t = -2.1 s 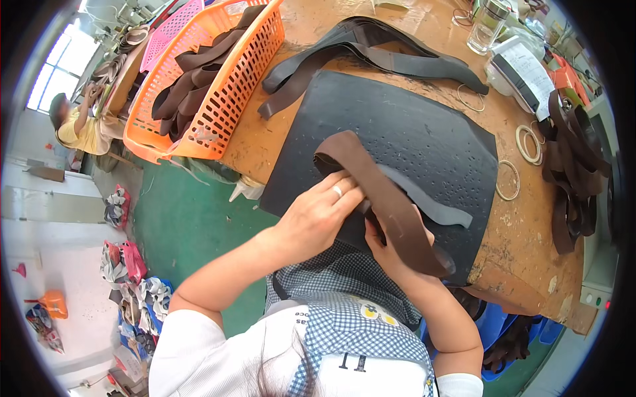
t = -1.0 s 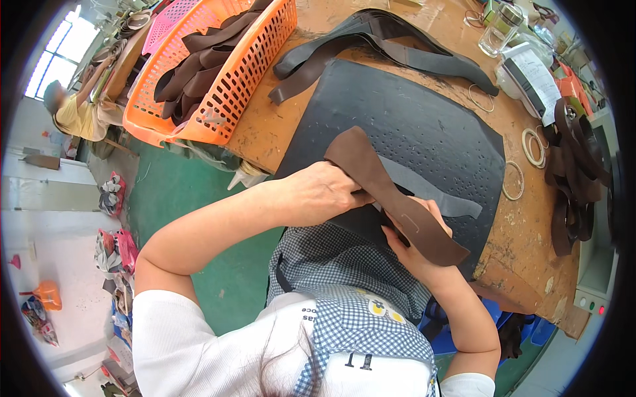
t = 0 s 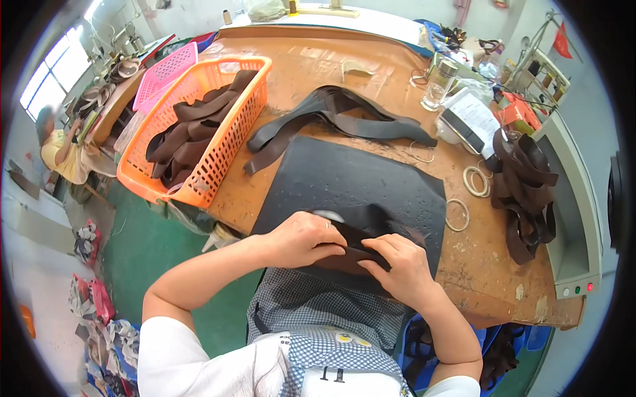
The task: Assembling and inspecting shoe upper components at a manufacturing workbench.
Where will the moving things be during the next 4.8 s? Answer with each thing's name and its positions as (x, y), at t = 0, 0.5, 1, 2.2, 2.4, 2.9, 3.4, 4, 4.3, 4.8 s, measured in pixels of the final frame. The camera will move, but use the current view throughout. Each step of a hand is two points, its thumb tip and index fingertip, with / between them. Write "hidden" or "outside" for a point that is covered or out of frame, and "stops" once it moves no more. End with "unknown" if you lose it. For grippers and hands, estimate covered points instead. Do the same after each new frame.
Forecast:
brown leather shoe upper loop with grey lining: (358, 243) (356, 239) (385, 209) (345, 213) (341, 216) (347, 216) (316, 234) (320, 224) (317, 228) (314, 225)
left hand: (337, 254)/(341, 245) (324, 256)/(324, 244) (327, 246)/(323, 230) (328, 246)/(338, 236) (328, 250)/(338, 241) (324, 253)/(337, 245) (331, 253)/(339, 238) (328, 266)/(333, 251) (326, 271)/(332, 253) (316, 280)/(325, 256)
right hand: (364, 263)/(368, 243) (384, 237)/(388, 235) (361, 271)/(364, 258) (357, 266)/(365, 257) (343, 278)/(355, 269) (347, 276)/(351, 266) (336, 279)/(358, 245) (326, 286)/(352, 238) (328, 287)/(355, 237) (325, 292)/(336, 278)

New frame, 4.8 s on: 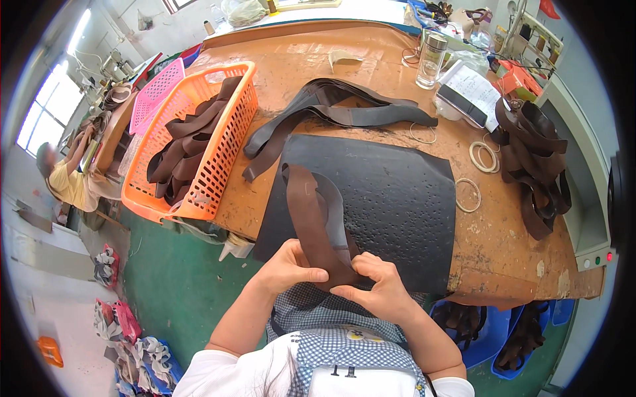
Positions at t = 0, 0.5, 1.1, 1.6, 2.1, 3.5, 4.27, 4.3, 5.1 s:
brown leather shoe upper loop with grey lining: (316, 226) (315, 222) (319, 222) (317, 223) (317, 227) (314, 241) (317, 248) stops
left hand: (324, 282)/(332, 256) (331, 268)/(331, 254) (339, 263)/(339, 252) (330, 253)/(332, 236) (337, 260)/(336, 250) (331, 257)/(329, 249) (320, 251)/(319, 236) (320, 250)/(319, 236) (323, 252)/(321, 242)
right hand: (335, 293)/(345, 278) (335, 284)/(347, 275) (338, 277)/(348, 265) (339, 275)/(347, 270) (348, 262)/(351, 266) (342, 264)/(342, 265) (335, 268)/(337, 264) (335, 269)/(337, 265) (338, 270)/(341, 272)

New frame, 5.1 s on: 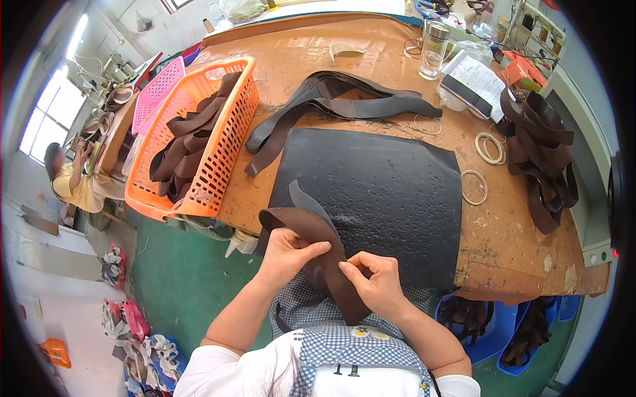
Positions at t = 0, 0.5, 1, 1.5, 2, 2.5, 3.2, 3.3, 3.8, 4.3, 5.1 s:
brown leather shoe upper loop with grey lining: (320, 248) (322, 252) (323, 254) (326, 254) (333, 253) (338, 250) (328, 260) stops
left hand: (327, 247)/(324, 237) (327, 248)/(326, 238) (323, 242)/(322, 231) (323, 238)/(321, 227) (315, 228)/(316, 217) (321, 236)/(323, 223) (333, 256)/(331, 244) (326, 254)/(325, 241) (327, 283)/(328, 257) (321, 263)/(322, 253) (322, 266)/(323, 257)
right hand: (342, 265)/(345, 267) (343, 268)/(345, 271) (345, 258)/(349, 260) (344, 260)/(348, 261) (347, 259)/(352, 262) (352, 253)/(352, 252) (343, 267)/(354, 241) (343, 267)/(354, 241) (346, 269)/(353, 245) (335, 277)/(336, 270) (336, 274)/(335, 269)

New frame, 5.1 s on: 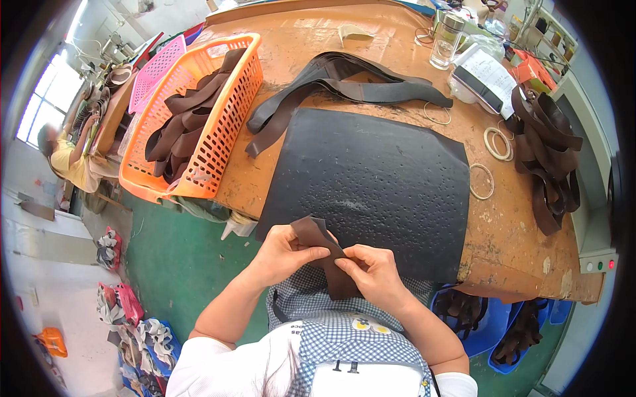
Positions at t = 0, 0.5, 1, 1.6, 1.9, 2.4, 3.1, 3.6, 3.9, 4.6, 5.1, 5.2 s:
brown leather shoe upper loop with grey lining: (328, 250) (330, 227) (388, 186) (373, 198) (358, 201) (344, 194) (353, 189) (370, 202) (384, 210) (378, 208) stops
left hand: (326, 253)/(327, 244) (328, 219)/(328, 202) (326, 200)/(331, 195) (307, 235)/(311, 214) (316, 254)/(314, 229) (307, 259)/(305, 230) (298, 236)/(305, 223) (317, 235)/(312, 221) (327, 244)/(327, 237) (310, 245)/(319, 235) (328, 259)/(340, 240) (324, 259)/(336, 240)
right hand: (340, 262)/(338, 256) (340, 252)/(340, 236) (374, 246)/(369, 223) (351, 254)/(358, 236) (331, 257)/(338, 242) (327, 265)/(322, 247) (343, 240)/(351, 230) (338, 248)/(339, 235) (337, 242)/(334, 227) (369, 224)/(364, 219) (366, 227)/(363, 221) (380, 220)/(374, 214)

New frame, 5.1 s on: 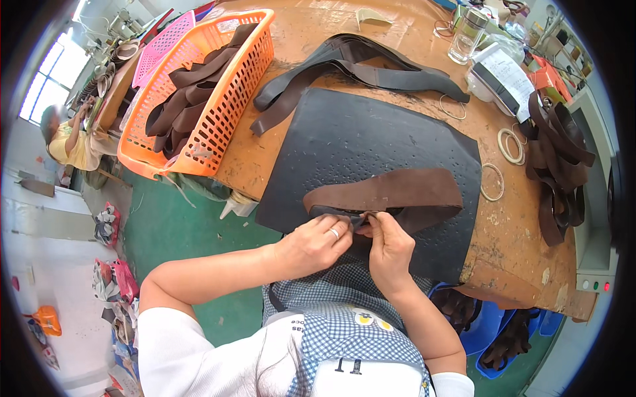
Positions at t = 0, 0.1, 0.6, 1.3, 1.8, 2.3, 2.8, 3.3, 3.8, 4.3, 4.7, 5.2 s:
left hand: (330, 247)/(344, 229) (325, 248)/(339, 229) (345, 229)/(335, 226) (334, 227)/(329, 217) (348, 230)/(350, 222) (361, 252)/(351, 220) (347, 226)/(338, 217) (359, 237)/(349, 217) (356, 259)/(356, 219) (340, 231)/(335, 214) (333, 229)/(329, 218) (330, 226)/(326, 216)
right hand: (372, 218)/(369, 211) (387, 211)/(381, 204) (368, 255)/(363, 235) (355, 261)/(360, 230) (363, 232)/(369, 225) (377, 245)/(381, 229) (390, 246)/(390, 224) (369, 240)/(378, 223) (390, 227)/(390, 219) (356, 259)/(371, 223) (354, 264)/(360, 227) (329, 261)/(346, 227)

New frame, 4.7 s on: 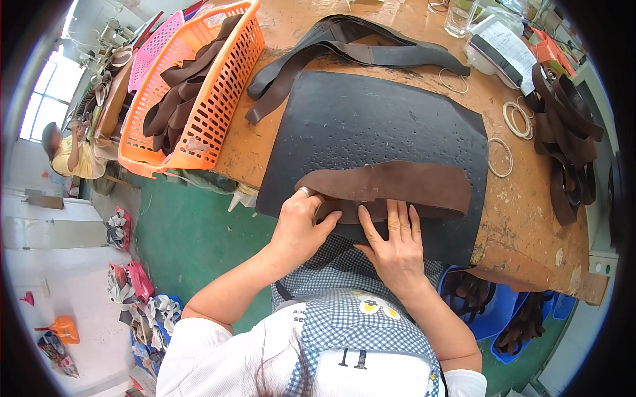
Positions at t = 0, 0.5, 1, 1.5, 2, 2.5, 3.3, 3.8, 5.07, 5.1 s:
brown leather shoe upper loop with grey lining: (386, 189) (389, 184) (373, 173) (371, 172) (362, 160) (368, 170) (377, 164) (379, 167) (389, 184) (389, 184)
left hand: (335, 213)/(330, 203) (331, 211)/(326, 200) (309, 201)/(303, 198) (310, 201)/(305, 198) (277, 193)/(290, 169) (323, 233)/(335, 214) (340, 232)/(352, 222) (339, 240)/(354, 222) (340, 241)/(361, 220) (339, 242)/(361, 221)
right hand: (360, 248)/(362, 210) (334, 247)/(348, 211) (329, 244)/(340, 207) (326, 244)/(332, 209) (328, 220)/(328, 202) (360, 233)/(362, 226) (384, 238)/(381, 222) (377, 247)/(374, 224) (382, 257)/(377, 239) (383, 258)/(378, 242)

